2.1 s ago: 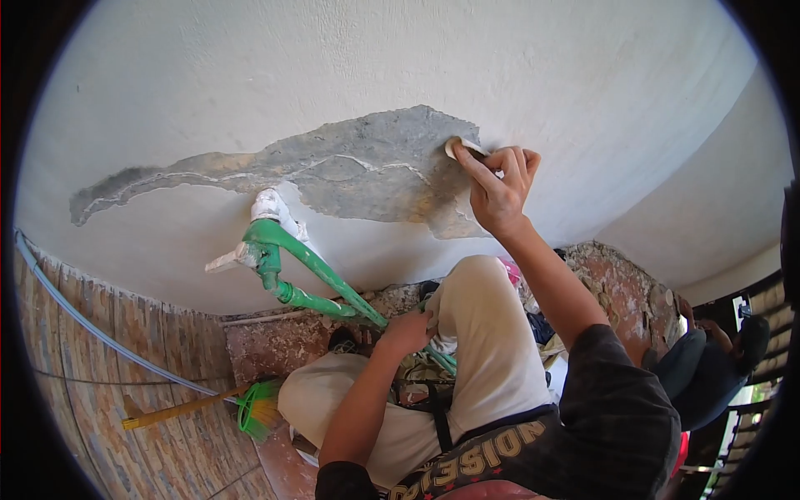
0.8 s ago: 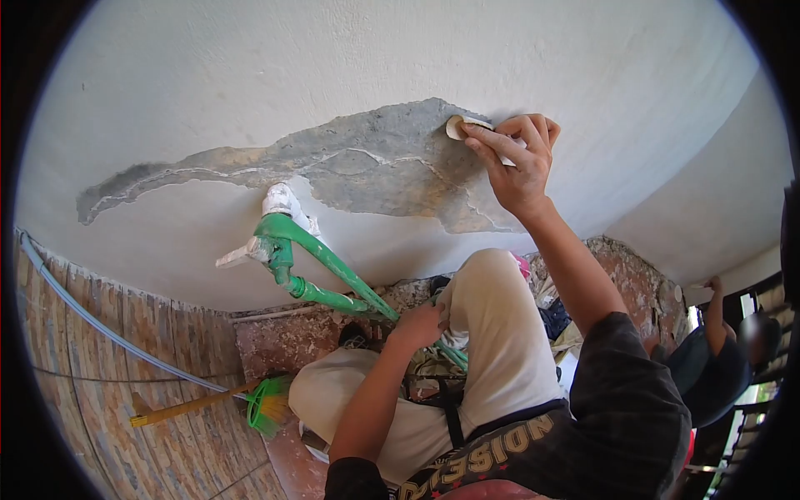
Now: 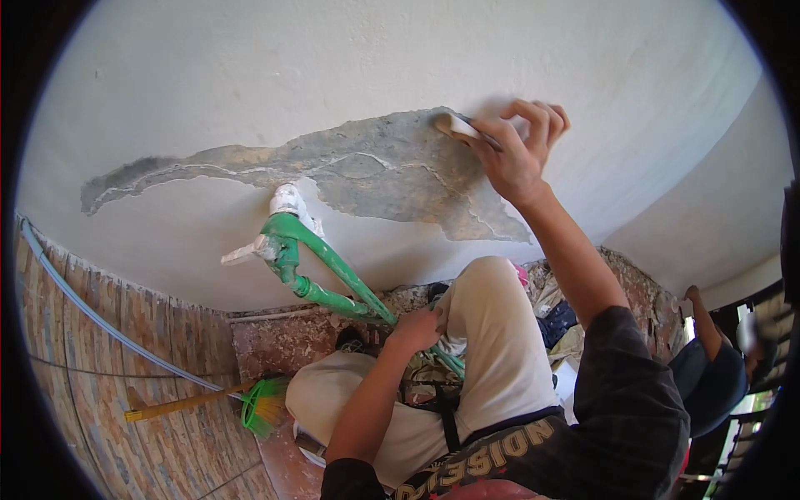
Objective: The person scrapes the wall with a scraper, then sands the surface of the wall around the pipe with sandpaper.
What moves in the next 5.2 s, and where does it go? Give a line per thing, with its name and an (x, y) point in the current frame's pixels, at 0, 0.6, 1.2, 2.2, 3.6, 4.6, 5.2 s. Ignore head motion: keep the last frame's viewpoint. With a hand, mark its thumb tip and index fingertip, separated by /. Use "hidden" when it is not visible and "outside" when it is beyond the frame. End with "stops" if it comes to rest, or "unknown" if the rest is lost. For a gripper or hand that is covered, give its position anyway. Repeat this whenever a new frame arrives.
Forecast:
folded piece of sandpaper: (461, 127) (446, 117) (478, 144) (486, 155) (499, 189) (502, 157) (483, 118)
right hand: (468, 132)/(480, 123) (450, 119)/(478, 129) (474, 144)/(501, 154) (488, 155)/(510, 166) (495, 187)/(513, 197) (493, 156)/(519, 170) (478, 122)/(508, 135)

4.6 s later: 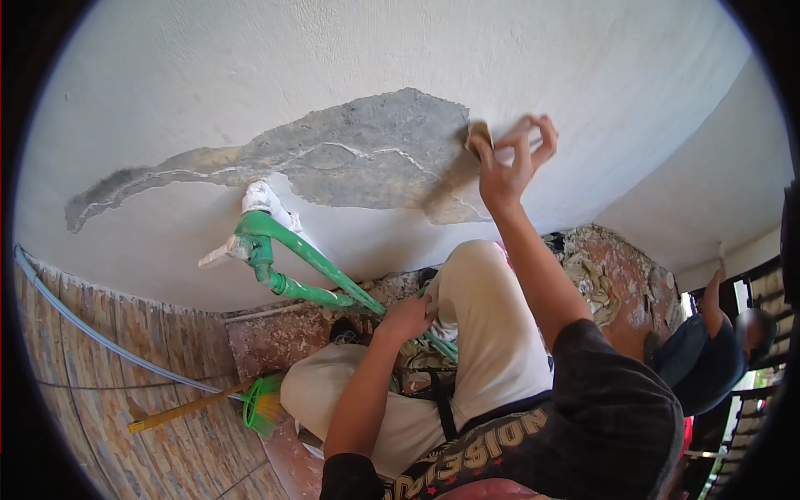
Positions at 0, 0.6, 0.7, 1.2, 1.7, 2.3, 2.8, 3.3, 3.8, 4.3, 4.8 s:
folded piece of sandpaper: (480, 136) (455, 97) (470, 134) (449, 118) (330, 109) (256, 178) (367, 237) (368, 241) (364, 253) (333, 195) (344, 187)
left hand: (434, 316)/(427, 302) (432, 314)/(425, 298) (431, 314)/(424, 299) (429, 314)/(422, 300) (430, 314)/(423, 300) (433, 313)/(423, 298) (430, 291)/(423, 282) (390, 264)/(371, 247) (375, 253)/(374, 251) (354, 202)/(344, 180) (350, 198)/(336, 178)
right hand: (470, 137)/(498, 149) (450, 101)/(483, 113) (465, 130)/(492, 140) (447, 119)/(486, 126) (331, 109)/(371, 81) (284, 164)/(280, 162) (372, 244)/(383, 238) (375, 252)/(384, 241) (387, 270)/(386, 257) (373, 285)/(371, 277) (371, 306)/(365, 289)

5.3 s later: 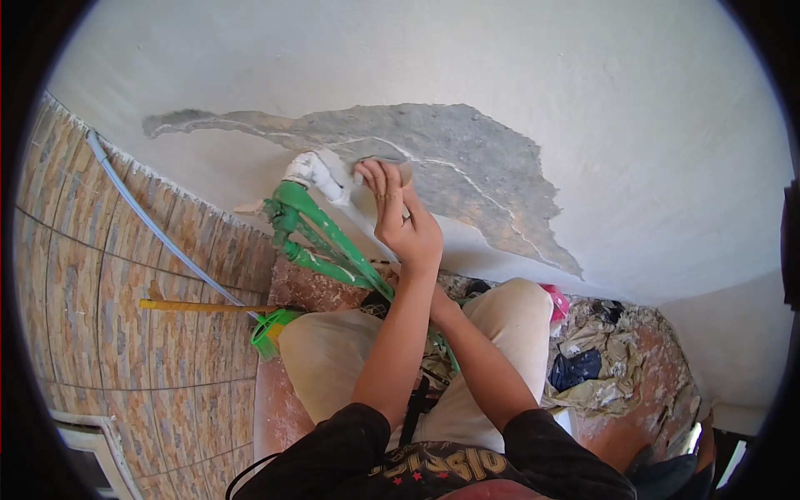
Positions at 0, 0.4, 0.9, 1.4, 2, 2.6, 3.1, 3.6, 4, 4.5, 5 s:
folded piece of sandpaper: (388, 174) (378, 156) (394, 153) (464, 215) (463, 217) (448, 218) (475, 239) (423, 244) (400, 229) (447, 221) (502, 254)
left hand: (399, 179)/(373, 157) (406, 164)/(383, 138) (391, 164)/(377, 139) (470, 234)/(482, 216) (464, 234)/(477, 215) (453, 233)/(455, 210) (474, 257)/(489, 237) (419, 253)/(422, 247) (402, 235)/(401, 240) (453, 236)/(449, 226) (497, 257)/(496, 259)
right hand: (386, 290)/(385, 278) (387, 288)/(386, 274) (387, 281)/(387, 275) (394, 287)/(395, 279) (395, 286)/(395, 280) (397, 290)/(398, 283) (393, 295)/(393, 287) (396, 293)/(397, 284) (396, 291)/(398, 282) (446, 244)/(445, 222) (390, 291)/(399, 286)

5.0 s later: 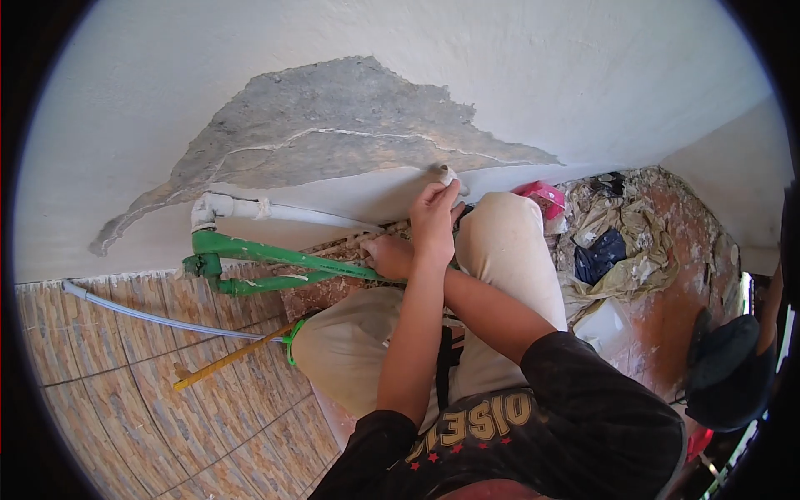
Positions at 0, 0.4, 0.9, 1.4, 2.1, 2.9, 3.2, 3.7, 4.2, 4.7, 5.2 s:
folded piece of sandpaper: (450, 179) (415, 226) (398, 278) (529, 181) (528, 157) (517, 157) (511, 160) (506, 166) (525, 163) (539, 162) (531, 163)
left hand: (445, 184)/(447, 186) (396, 224)/(395, 213) (388, 271)/(381, 257) (448, 251)/(445, 229) (454, 248)/(452, 224) (492, 297)/(501, 272) (492, 298)/(500, 275) (490, 299)/(501, 276) stops
right hand: (364, 265)/(372, 255) (353, 252)/(355, 249) (394, 272)/(385, 269) (549, 183)/(543, 176) (534, 155)/(535, 149) (534, 152)/(530, 152) (527, 155)/(520, 153) (521, 161)/(513, 159) (538, 159)/(537, 156) (552, 155)/(550, 154) (544, 155)/(543, 155)

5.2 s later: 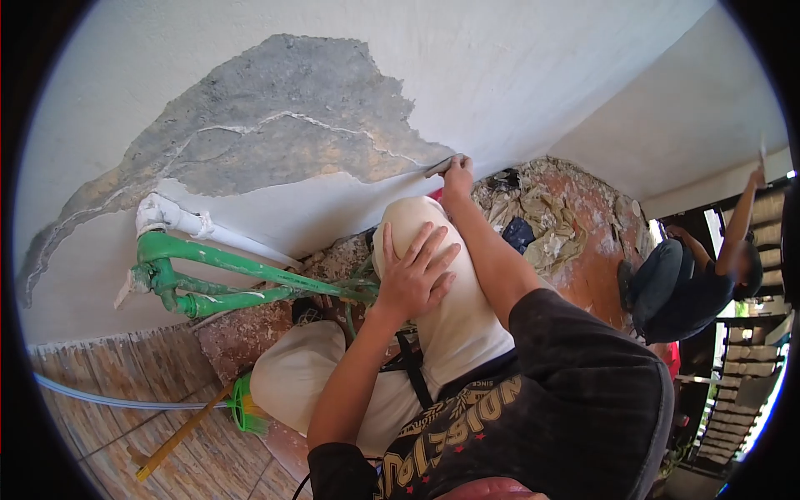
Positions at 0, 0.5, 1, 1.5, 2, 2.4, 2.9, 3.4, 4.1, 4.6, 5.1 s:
folded piece of sandpaper: (440, 166) (441, 170) (440, 169) (440, 173) (437, 175) (440, 176) (428, 172) (429, 170) (425, 174) (425, 175) (428, 164)
right hand: (452, 156)/(449, 157) (454, 160)/(450, 163) (452, 159)/(448, 163) (453, 159)/(451, 160) (449, 164)/(444, 165) (451, 167)/(447, 167) (443, 164)/(440, 165) (445, 160)/(442, 162) (440, 164)/(436, 169) (442, 161)/(440, 165) (446, 153)/(443, 158)

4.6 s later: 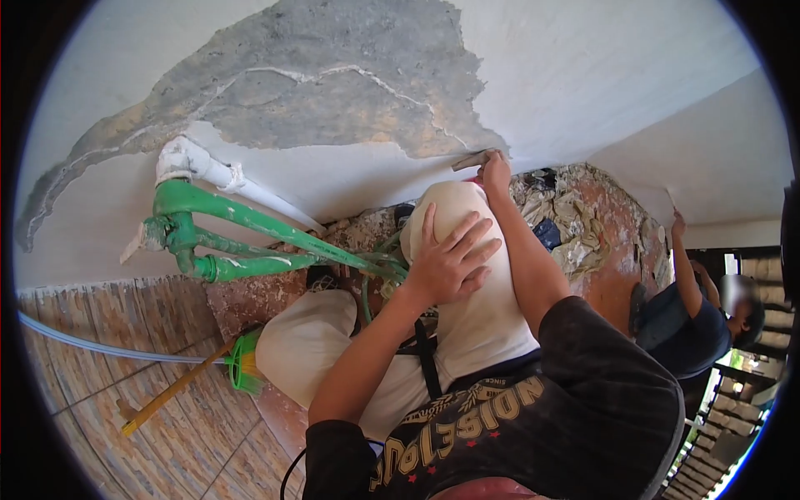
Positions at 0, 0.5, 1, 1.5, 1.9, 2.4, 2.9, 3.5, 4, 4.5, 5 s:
folded piece of sandpaper: (471, 160) (477, 150) (481, 147) (468, 146) (471, 142) (477, 148) (480, 144) (431, 134) (421, 104) (383, 112) (366, 97)
left hand: (486, 271)/(496, 245) (486, 269)/(497, 244) (485, 272)/(496, 247) (485, 271)/(494, 245) (486, 270)/(494, 245) (484, 269)/(493, 244) (485, 270)/(493, 245) (485, 270)/(493, 246) (485, 270)/(481, 239) stops
right hand: (491, 150)/(488, 153) (497, 142)/(493, 146) (501, 142)/(495, 144) (483, 137)/(480, 140) (487, 134)/(482, 138) (496, 138)/(492, 142) (500, 134)/(496, 140) (459, 125)/(456, 130) (432, 92)/(439, 92) (395, 90)/(408, 94) (373, 81)/(385, 85)

